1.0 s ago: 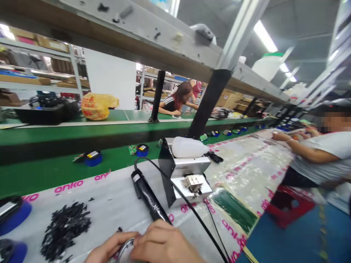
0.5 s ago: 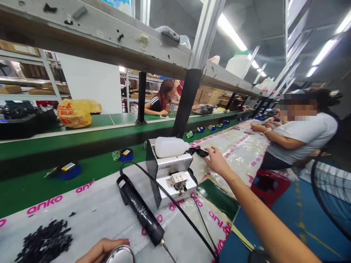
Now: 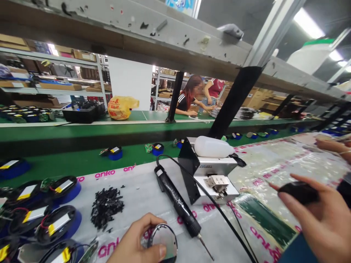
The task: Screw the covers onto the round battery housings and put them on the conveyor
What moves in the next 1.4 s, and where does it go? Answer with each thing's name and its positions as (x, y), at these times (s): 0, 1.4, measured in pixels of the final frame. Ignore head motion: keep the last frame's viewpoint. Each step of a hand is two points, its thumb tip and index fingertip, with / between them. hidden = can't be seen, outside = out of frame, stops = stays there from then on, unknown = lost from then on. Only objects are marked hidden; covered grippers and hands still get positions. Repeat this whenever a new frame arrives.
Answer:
round blue battery housing: (162, 245) (149, 246)
left hand: (167, 244)/(164, 226) (163, 253)/(161, 234)

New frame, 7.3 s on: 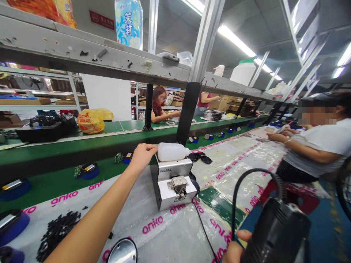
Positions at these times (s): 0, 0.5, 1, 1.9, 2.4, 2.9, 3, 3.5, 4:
round blue battery housing: (122, 256) (122, 256) outside outside outside outside outside outside (129, 260)
round black cover: (123, 254) (123, 254) (127, 262) outside (124, 262) (128, 260) (129, 260) (125, 260) (133, 257)
black electric screwdriver: hidden (246, 171) (192, 172) (145, 191) (193, 179) (189, 159) (184, 167) (190, 167) (190, 167)
left hand: (160, 147)/(159, 146) (141, 207)/(144, 199) outside/(137, 232) outside/(141, 244) unknown

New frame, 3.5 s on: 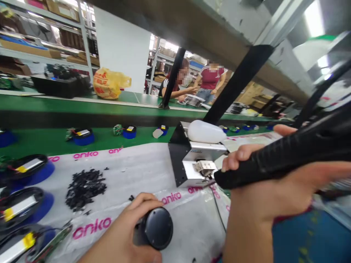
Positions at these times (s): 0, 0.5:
round blue battery housing: (150, 229) (160, 227)
round black cover: (159, 228) (166, 227)
black electric screwdriver: (291, 153) (284, 153)
left hand: (166, 261)/(169, 210) (166, 249)/(167, 204)
right hand: outside/(274, 129) (342, 167)/(242, 141)

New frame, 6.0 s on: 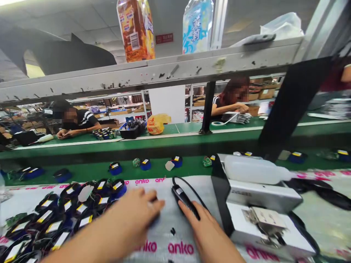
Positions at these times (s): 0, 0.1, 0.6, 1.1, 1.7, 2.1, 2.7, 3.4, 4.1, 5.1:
round blue battery housing: hidden (173, 251) outside (180, 251) (178, 245) (179, 246) (180, 251) (179, 242) (181, 244) (177, 242)
round grey-backed circuit board: hidden hidden hidden (175, 228) (175, 232) (178, 233) (185, 232) (189, 231) (192, 253) (178, 241)
small black plastic piece: hidden hidden hidden hidden (166, 220) (167, 223) (172, 228) hidden hidden hidden
right hand: (201, 230)/(180, 203) (207, 233)/(181, 204) (166, 253)/(158, 242) (177, 218)/(174, 206) (174, 226)/(171, 224) (175, 225)/(171, 225) (191, 242)/(171, 221) (190, 238)/(176, 211) outside/(181, 240) (184, 250)/(174, 236)

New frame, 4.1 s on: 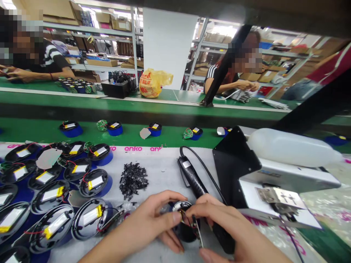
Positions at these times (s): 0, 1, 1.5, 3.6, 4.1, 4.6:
round grey-backed circuit board: (197, 230) (182, 218) (182, 217) (190, 221) (184, 225) (184, 224)
round black cover: hidden hidden hidden (270, 258) (207, 234) (209, 238)
left hand: (188, 218)/(186, 203) (182, 219)/(187, 197) (184, 203)/(187, 199) (198, 221)/(185, 206) (191, 223)/(180, 212) (191, 221)/(180, 213)
right hand: (199, 246)/(184, 216) (189, 228)/(177, 213) (193, 228)/(179, 216) (256, 251)/(255, 225) (207, 251)/(193, 207) (199, 257)/(206, 210)

